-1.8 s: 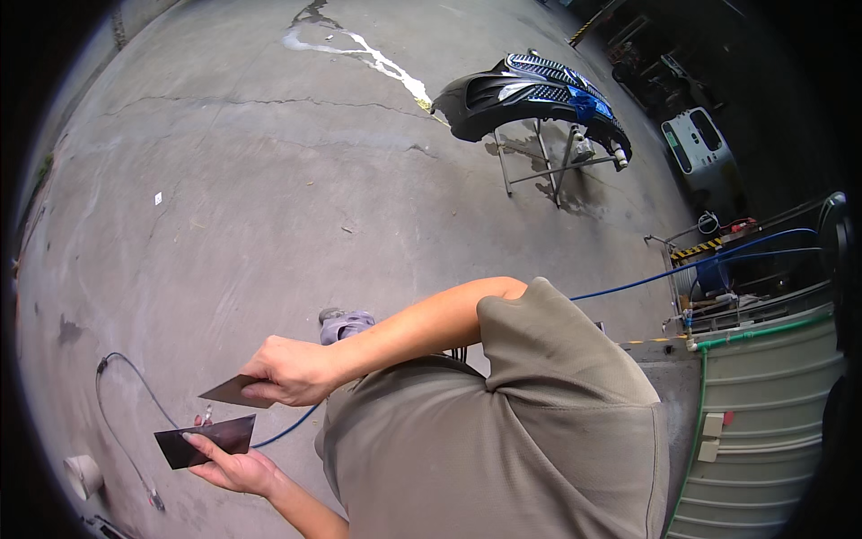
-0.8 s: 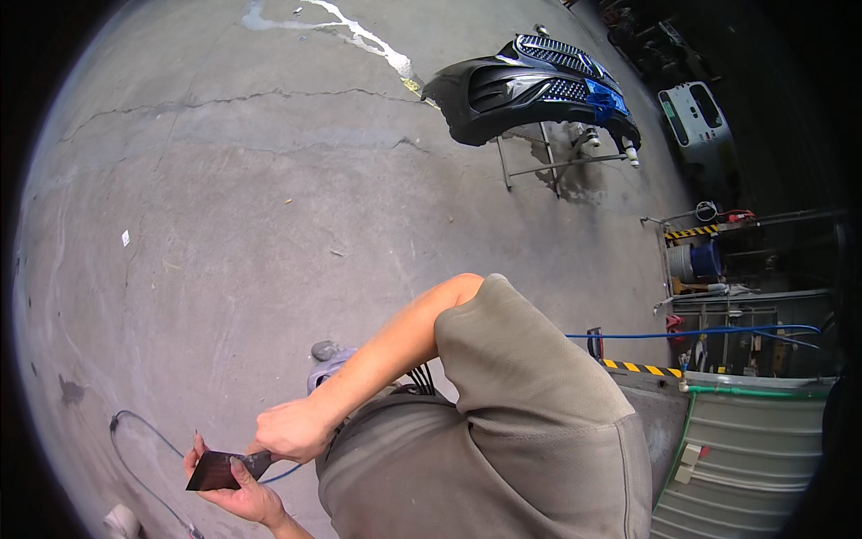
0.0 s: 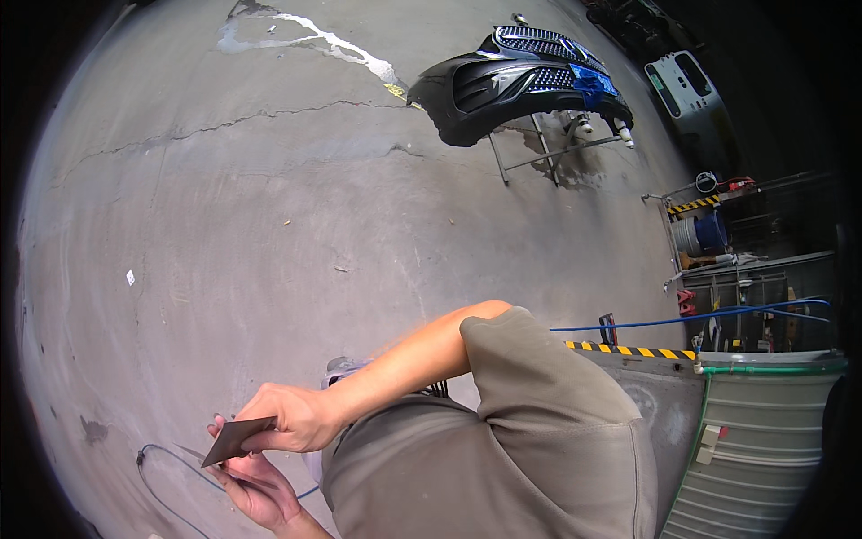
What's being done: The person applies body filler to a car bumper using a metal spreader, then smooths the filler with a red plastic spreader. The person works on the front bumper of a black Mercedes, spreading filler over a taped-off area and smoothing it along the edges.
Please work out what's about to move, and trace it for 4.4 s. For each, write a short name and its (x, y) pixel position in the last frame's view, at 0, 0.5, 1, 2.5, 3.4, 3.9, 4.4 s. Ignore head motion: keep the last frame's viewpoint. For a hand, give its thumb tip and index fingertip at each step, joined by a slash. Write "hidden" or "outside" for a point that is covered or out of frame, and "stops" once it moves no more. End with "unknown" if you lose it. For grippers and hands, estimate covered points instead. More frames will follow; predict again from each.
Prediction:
rectangular metal spreader: (240, 476) (166, 357) (143, 240) (241, 25) (318, 14) outside outside
beige plastic spreader: (237, 439) (220, 368) (187, 251) (255, 20) (357, 31) (422, 18) (391, 9)
left hand: (204, 471)/(211, 438) (161, 355)/(154, 334) (140, 231)/(147, 208) (246, 18)/(254, 19) (323, 9)/(332, 11) outside outside
right hand: (255, 443)/(241, 443) (230, 372)/(192, 345) (194, 259)/(183, 249) (244, 15)/(264, 24) (365, 24)/(358, 35) (428, 13)/(420, 24) (392, 8)/(384, 17)

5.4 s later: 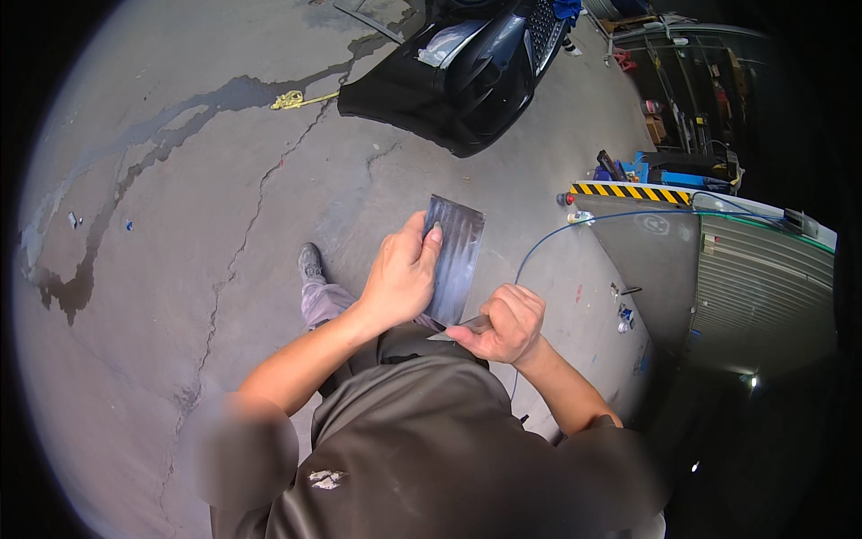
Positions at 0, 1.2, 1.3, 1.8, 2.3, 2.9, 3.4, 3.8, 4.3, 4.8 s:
rectangular metal spreader: (451, 260) (521, 379) (524, 380) (540, 338) (589, 314) (531, 323) (493, 270) (484, 255) (494, 258) (491, 262)
beige plastic spreader: (462, 329) (564, 359) (558, 371) (571, 380) (571, 349) (533, 334) (496, 280) (486, 263) (494, 267) (492, 270)
left hand: (445, 235)/(445, 233) (541, 365)/(532, 349) (552, 352)/(538, 343) (553, 329)/(547, 319) (593, 308)/(590, 302) (476, 216)/(485, 198) (479, 116)/(493, 120) (473, 127)/(490, 129) (498, 86)/(517, 84) (483, 118)/(496, 117)
right hand: (465, 303)/(507, 296) (572, 356)/(563, 351) (563, 370)/(562, 359) (572, 381)/(573, 378) (574, 353)/(573, 344) (544, 337)/(538, 331) (510, 286)/(502, 283) (498, 273)/(491, 269) (506, 276)/(499, 271) (504, 281)/(498, 276)

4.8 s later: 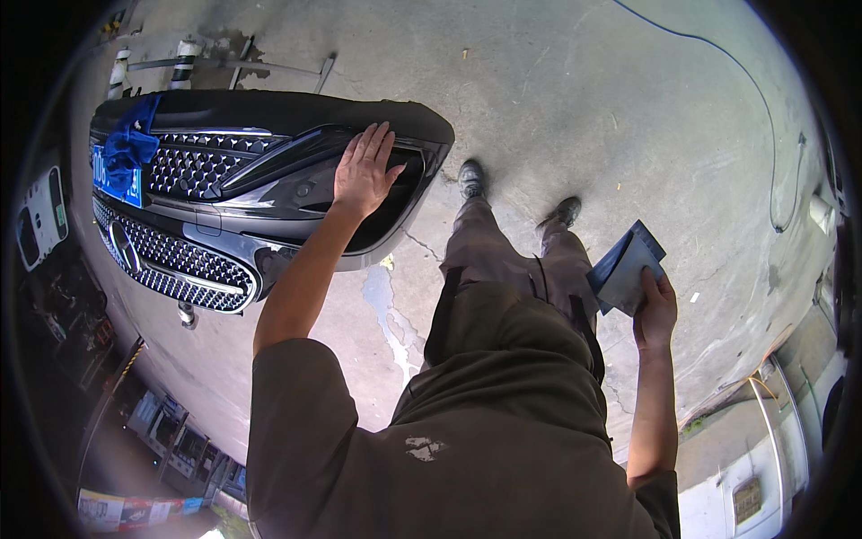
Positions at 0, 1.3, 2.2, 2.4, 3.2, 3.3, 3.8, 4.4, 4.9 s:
rectangular metal spreader: (622, 261) (582, 247) (580, 245) (577, 242) (691, 279) (722, 296) (784, 322) (823, 309) (822, 334)
beige plastic spreader: (629, 276) (591, 262) (591, 260) (586, 256) (722, 262) (737, 277) (777, 332) (817, 329) (822, 334)
left hand: (401, 167)/(389, 133) (334, 128)/(322, 113) (337, 121)/(358, 151) (395, 138)/(396, 161) (692, 263)/(689, 251) (727, 279)/(725, 266) (792, 315)/(792, 305) (831, 304)/(825, 303) (827, 330)/(822, 331)
right hand: (649, 269)/(640, 261) (608, 254)/(598, 247) (609, 249)/(598, 244) (605, 246)/(595, 241) (739, 241)/(714, 251) (744, 278)/(723, 279) (789, 323)/(776, 327) (821, 320)/(813, 340) (825, 335)/(816, 333)

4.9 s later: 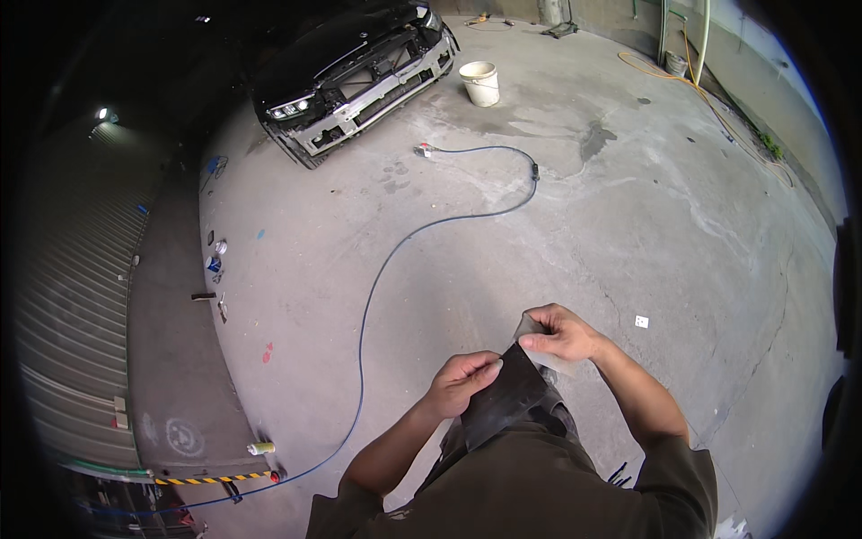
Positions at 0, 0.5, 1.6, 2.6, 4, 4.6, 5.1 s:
rectangular metal spreader: (502, 395) (574, 299) (624, 93) (639, 41) (548, 54) (432, 82) (327, 123)
beige plastic spreader: (529, 327) (623, 251) (647, 86) (657, 55) (552, 52) (428, 76) (317, 113)
left hand: (493, 367)/(508, 369) (572, 267)/(582, 257) (622, 87)/(625, 92) (642, 41)/(638, 39) (543, 54)/(537, 57) (421, 81)/(413, 92) (315, 123)/(319, 139)
right hand: (516, 343)/(536, 346) (618, 241)/(618, 261) (655, 90)/(649, 87) (652, 53)/(651, 56) (556, 55)/(550, 47) (423, 78)/(429, 81) (315, 113)/(311, 120)

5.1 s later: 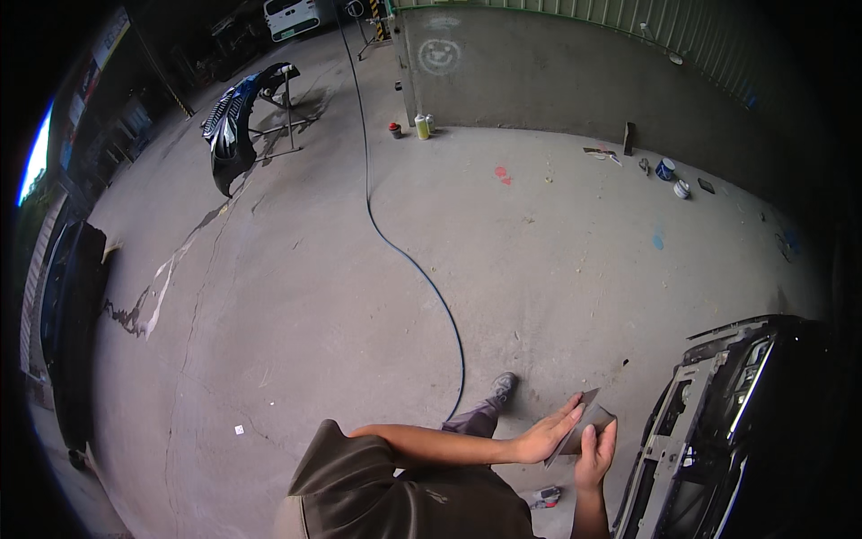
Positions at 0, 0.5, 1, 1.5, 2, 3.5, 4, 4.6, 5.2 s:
rectangular metal spreader: (571, 427) (647, 223) (645, 134) (625, 75) (611, 58) (582, 38) (587, 48) (593, 48) (601, 46)
beige plastic spreader: (590, 427) (669, 235) (643, 128) (626, 69) (600, 49) hidden hidden hidden (609, 45)
white and silver filler tube: hidden hidden (649, 31) (649, 31) (646, 37) (615, 42) (615, 36) stops
white tube cap: hidden hidden (645, 24) (645, 24) (642, 29) (603, 31) (606, 42) (611, 39) (613, 31)
left hand: (577, 407)/(574, 391) (646, 212)/(646, 212) (645, 133)/(646, 134) (625, 75)/(624, 74) (614, 57)/(605, 58) (581, 37)/(584, 40) (588, 48)/(585, 50) (594, 48)/(593, 50) (601, 44)/(601, 47)
right hand: (590, 425)/(595, 406) (664, 250)/(665, 236) (653, 132)/(644, 134) (654, 80)/(651, 80) (647, 41)/(647, 37) (609, 56)/(601, 55) (609, 49)/(603, 49) (615, 45)/(611, 54) (614, 42)/(621, 48)

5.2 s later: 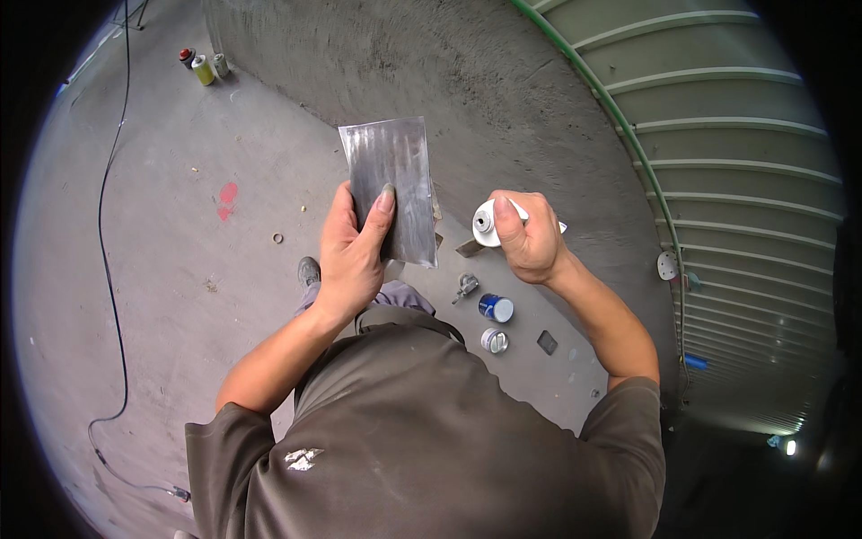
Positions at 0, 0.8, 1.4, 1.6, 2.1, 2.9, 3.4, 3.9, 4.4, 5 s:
rectangular metal spreader: (391, 189) (366, 180) (414, 188) (434, 184) (450, 170) (412, 128) (513, 129) (614, 202) (651, 231) (608, 185)
beige plastic spreader: (435, 205) (410, 187) (460, 199) (481, 193) (501, 169) (430, 99) (526, 123) hidden hidden hidden
white and silver filler tube: (509, 221) (476, 200) (500, 210) (504, 200) (531, 186) (679, 159) (651, 232) (631, 279) (657, 298) (703, 201)
white tube cap: (393, 269) (326, 253) (374, 254) (393, 252) (422, 239) (464, 173) (552, 200) (648, 256) (688, 214) (713, 184)
left hand: (384, 192)/(391, 188) (356, 180)/(369, 174) (407, 188)/(416, 184) (427, 179)/(434, 178) (440, 168)/(448, 165) (393, 128)/(424, 133) (493, 129)/(509, 150) (619, 200)/(603, 211) (659, 227)/(645, 229) (608, 185)/(601, 193)
right hand: (492, 203)/(505, 228) (500, 208)/(472, 203) (500, 209)/(529, 229) (505, 200)/(537, 220) (505, 204)/(543, 207) (475, 227)/(483, 203) (509, 218)/(511, 216) (567, 256)/(550, 273) (605, 264)/(583, 266) (678, 177)/(675, 177)

